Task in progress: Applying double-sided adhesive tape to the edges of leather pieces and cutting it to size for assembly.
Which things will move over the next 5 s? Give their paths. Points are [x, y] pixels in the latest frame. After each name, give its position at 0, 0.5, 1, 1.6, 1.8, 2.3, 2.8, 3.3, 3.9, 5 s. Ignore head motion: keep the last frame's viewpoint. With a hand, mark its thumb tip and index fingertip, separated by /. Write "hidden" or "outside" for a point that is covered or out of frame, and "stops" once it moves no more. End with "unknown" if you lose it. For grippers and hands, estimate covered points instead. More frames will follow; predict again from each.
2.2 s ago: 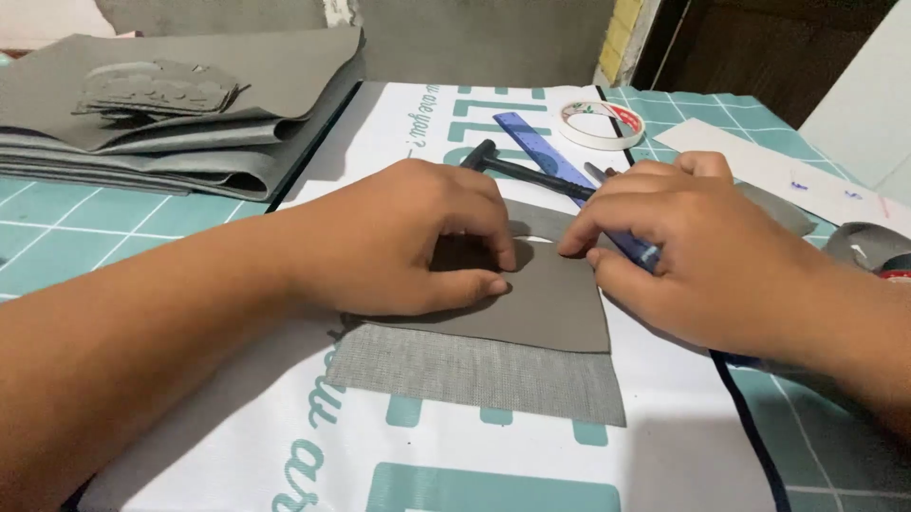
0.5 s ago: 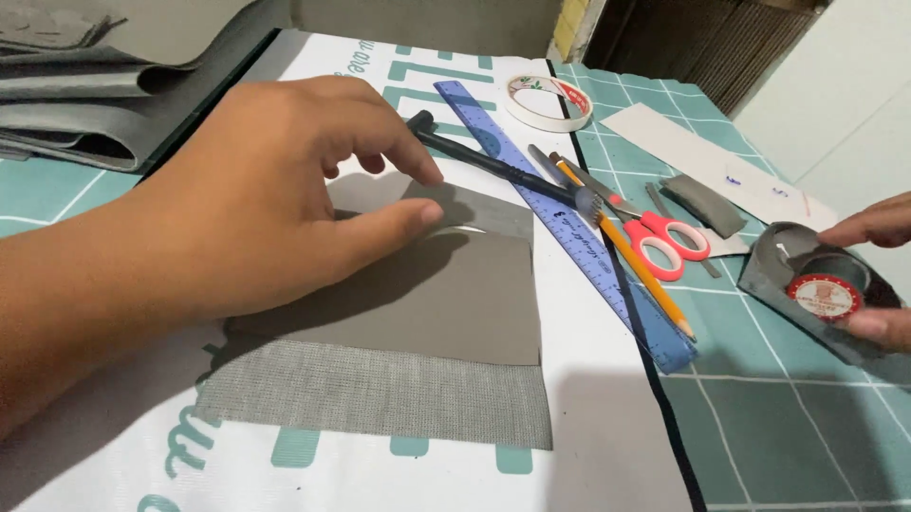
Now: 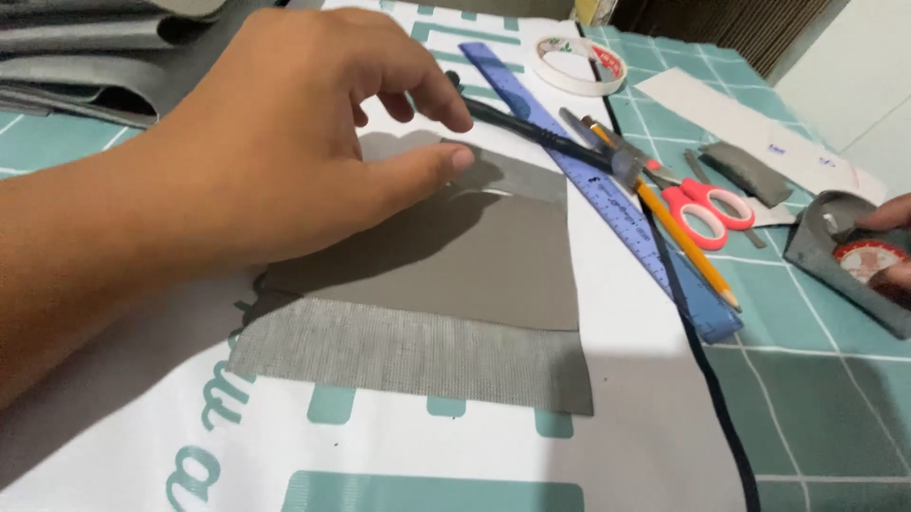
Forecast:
black thread spool with red label: [828, 240] [695, 176] [481, 206] [492, 232] [498, 226] [528, 270] [519, 275] [516, 275] [499, 250] [482, 226]
left hand: [458, 160]/[456, 147] [478, 212]/[507, 98] [474, 268]/[517, 173] [470, 287]/[510, 196] [471, 278]/[521, 180] [496, 332]/[488, 250] [479, 310]/[484, 238] [479, 304]/[483, 260] [472, 283]/[468, 230] [466, 251]/[481, 195]

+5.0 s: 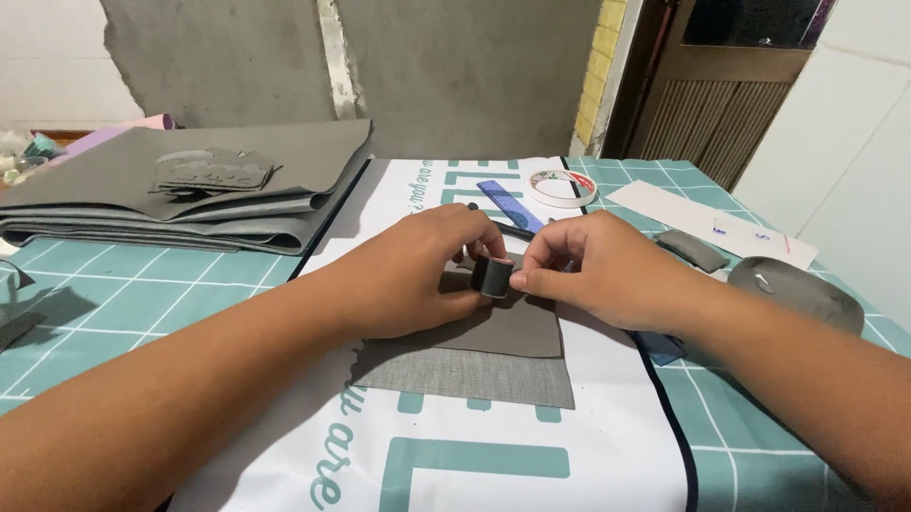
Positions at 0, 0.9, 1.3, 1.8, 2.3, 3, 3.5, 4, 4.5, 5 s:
black thread spool with red label: [492, 277] [480, 263] [478, 262] [476, 260] [476, 260] [463, 265] [463, 254] [464, 256] [480, 255] [483, 257]
left hand: [489, 303]/[496, 268] [474, 289]/[483, 252] [474, 288]/[481, 253] [474, 288]/[480, 247] [474, 289]/[478, 246] [469, 279]/[475, 245] [458, 262]/[469, 234] [476, 270]/[494, 238] [483, 277]/[510, 220] [490, 284]/[515, 216]
right hand: [512, 277]/[530, 292] [546, 270]/[545, 285] [557, 270]/[557, 288] [570, 271]/[570, 291] [574, 275]/[579, 297] [572, 231]/[578, 255] [626, 222]/[648, 251] [581, 243]/[588, 259] [523, 275]/[524, 256] [516, 272]/[518, 275]

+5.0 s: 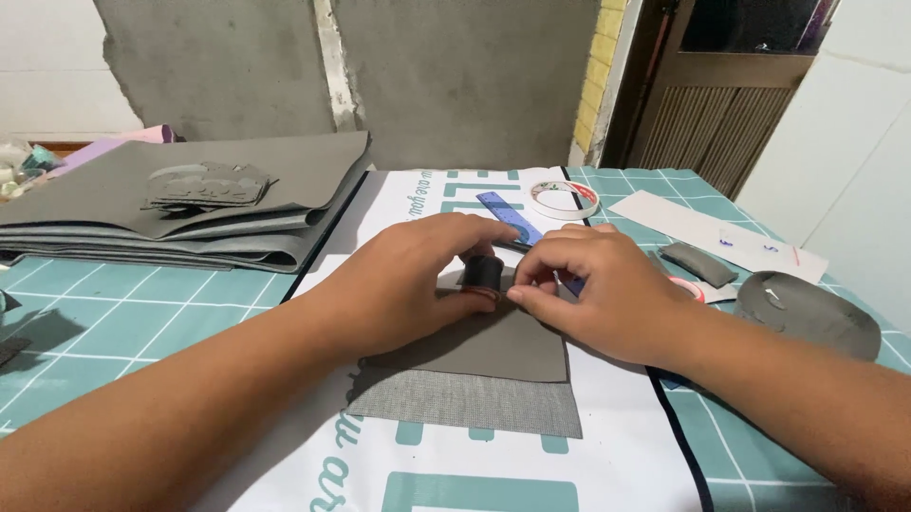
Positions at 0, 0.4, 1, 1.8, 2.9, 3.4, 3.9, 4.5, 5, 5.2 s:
black thread spool with red label: [481, 276] [459, 271] [444, 280] [374, 299] [371, 295] [418, 302] [430, 306] stops
left hand: [488, 304]/[514, 233] [470, 297]/[487, 244] [451, 302]/[473, 258] [364, 324]/[410, 264] [374, 321]/[418, 256] [422, 335]/[464, 246] [437, 332]/[473, 247] [434, 336]/[466, 249] stops
right hand: [515, 291]/[517, 294] [525, 295]/[521, 297] [526, 304]/[527, 302] [462, 298]/[462, 300] [485, 300]/[471, 259] [445, 307]/[449, 302] [463, 307]/[472, 312] [463, 314]/[469, 320] stops

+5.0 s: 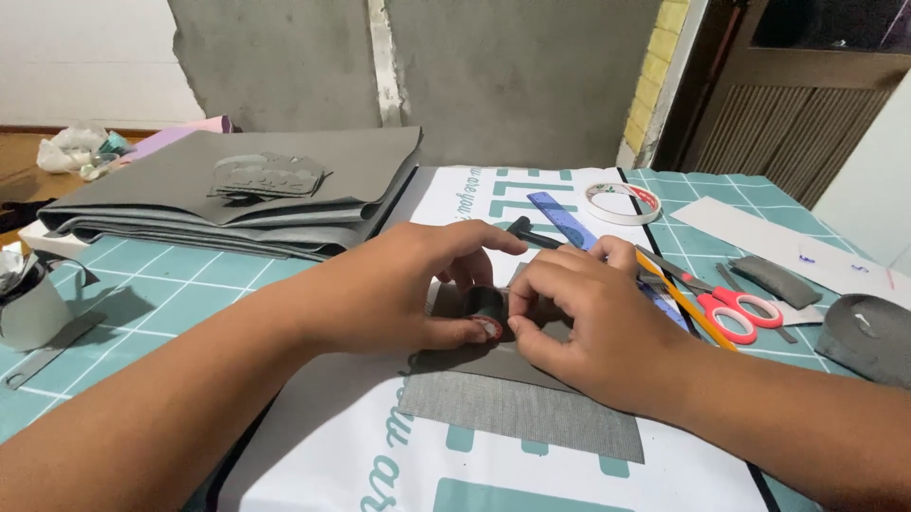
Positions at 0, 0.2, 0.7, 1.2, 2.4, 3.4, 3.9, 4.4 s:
black thread spool with red label: [485, 311] [487, 310] [491, 313] [496, 308] [574, 270] [547, 264] [544, 268] [539, 272]
left hand: [487, 340]/[522, 258] [483, 341]/[522, 256] [493, 340]/[528, 262] [477, 331]/[520, 261] [567, 301]/[581, 259] [551, 285]/[551, 240] [559, 281]/[557, 240] [557, 280]/[565, 258]
right hand: [515, 322]/[525, 329] [516, 323]/[525, 327] [530, 329]/[539, 332] [529, 325]/[539, 327] [601, 274]/[607, 281] [695, 239]/[682, 235] [839, 287]/[856, 292] [844, 325]/[890, 309]

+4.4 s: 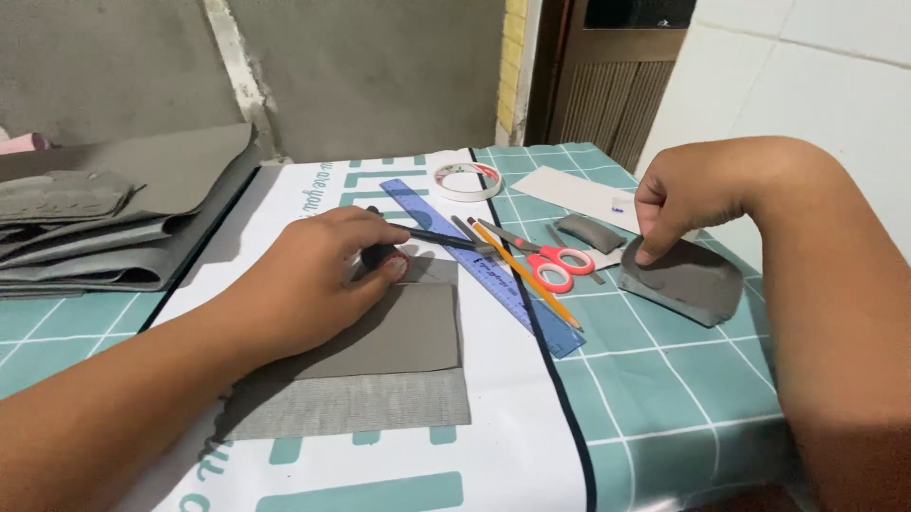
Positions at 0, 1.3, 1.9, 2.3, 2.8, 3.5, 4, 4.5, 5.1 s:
folded gray leather pieces: [356, 366] [341, 393] [342, 394] [345, 390] [343, 383] [334, 377] stops
left hand: [398, 265]/[408, 242] [398, 271]/[404, 259] [396, 265]/[407, 225] [388, 260]/[400, 216] [380, 268]/[382, 214] [387, 279]/[403, 241] [391, 285]/[405, 246] [391, 284]/[406, 245] [385, 256]/[402, 245]
right hand: [646, 262]/[672, 242] [436, 330]/[447, 302] [429, 320]/[429, 289] [432, 331]/[437, 306] [424, 310]/[426, 289] [633, 360]/[665, 340] unknown

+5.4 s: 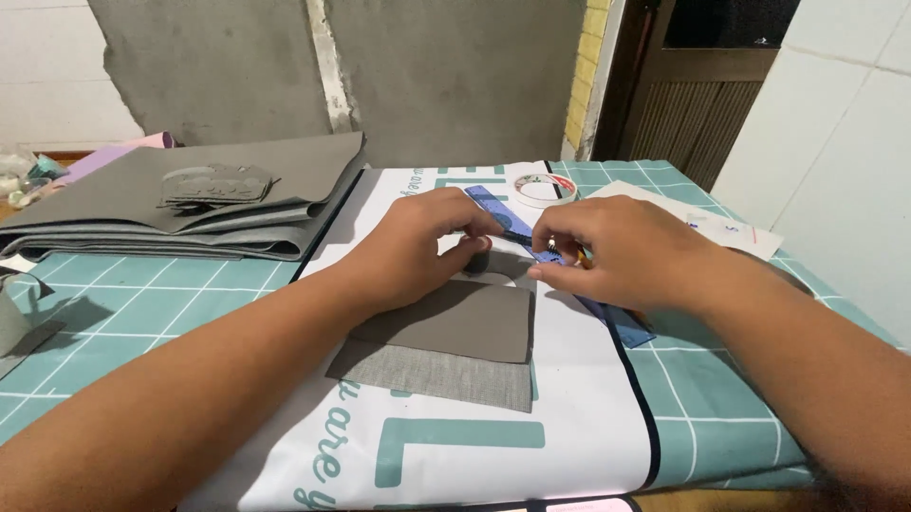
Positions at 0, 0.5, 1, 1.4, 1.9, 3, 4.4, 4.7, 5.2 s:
rounded gray leather pouch: [772, 270] [765, 273] [758, 276] [753, 279] [755, 262] [700, 155] [636, 176] stops
folded gray leather pieces: [438, 346] [438, 346] [438, 346] [438, 346] [438, 346] [438, 346] [438, 346] [438, 337] [308, 225]
left hand: [476, 246]/[498, 230] [463, 224]/[492, 167] [468, 214]/[482, 158] [444, 209]/[455, 190] [449, 219]/[457, 201] [345, 163]/[353, 168] [415, 263]/[409, 256] [419, 337]/[416, 284] [287, 198]/[289, 184]
right hand: [541, 268]/[547, 257] [518, 218]/[504, 206] [520, 217]/[518, 204] [735, 238]/[745, 238] [763, 249]/[777, 245] [717, 172]/[724, 181] [648, 227]/[656, 223] [593, 244]/[609, 238] [594, 242]/[606, 247]

